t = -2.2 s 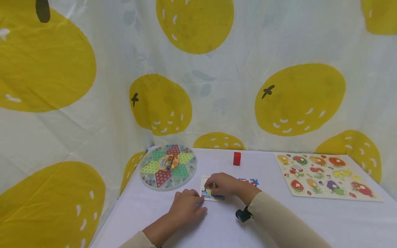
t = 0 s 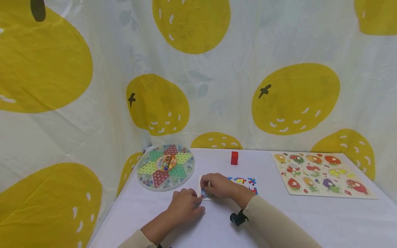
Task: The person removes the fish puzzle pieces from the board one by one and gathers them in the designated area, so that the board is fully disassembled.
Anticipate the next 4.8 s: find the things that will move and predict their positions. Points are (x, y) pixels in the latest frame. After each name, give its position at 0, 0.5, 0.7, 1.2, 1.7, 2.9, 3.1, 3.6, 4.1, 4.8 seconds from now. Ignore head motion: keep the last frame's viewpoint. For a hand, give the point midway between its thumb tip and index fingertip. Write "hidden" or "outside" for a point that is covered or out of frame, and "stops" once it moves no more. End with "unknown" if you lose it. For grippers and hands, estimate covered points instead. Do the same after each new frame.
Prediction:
light blue corner puzzle piece: (204, 193) (211, 188) (218, 189) (232, 200) stops
left hand: (207, 207) (209, 205) (213, 206) (219, 208) (219, 207) (213, 207) stops
right hand: (207, 191) (215, 187) (222, 187) (234, 197) (234, 196) (215, 195) stops

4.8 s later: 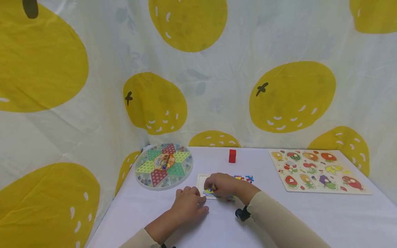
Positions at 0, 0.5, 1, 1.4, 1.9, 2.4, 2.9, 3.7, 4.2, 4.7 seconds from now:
yellow and blue puzzle piece: (209, 192) (209, 191) (209, 191) (209, 191) (213, 190) (223, 194) (237, 194) (242, 197) stops
right hand: (212, 195) (212, 195) (212, 193) (211, 191) (214, 187) (226, 190) (239, 192) (245, 197) (244, 196) (232, 193)

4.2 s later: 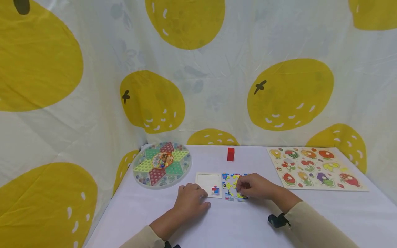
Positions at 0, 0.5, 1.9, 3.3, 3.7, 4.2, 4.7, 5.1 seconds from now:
red and blue puzzle piece: (215, 191) (215, 191) (216, 190) (233, 185) (244, 188) (251, 192) (253, 195) (253, 195)
right hand: (242, 194) (231, 191) (217, 194) (235, 189) (246, 192) (254, 196) stops

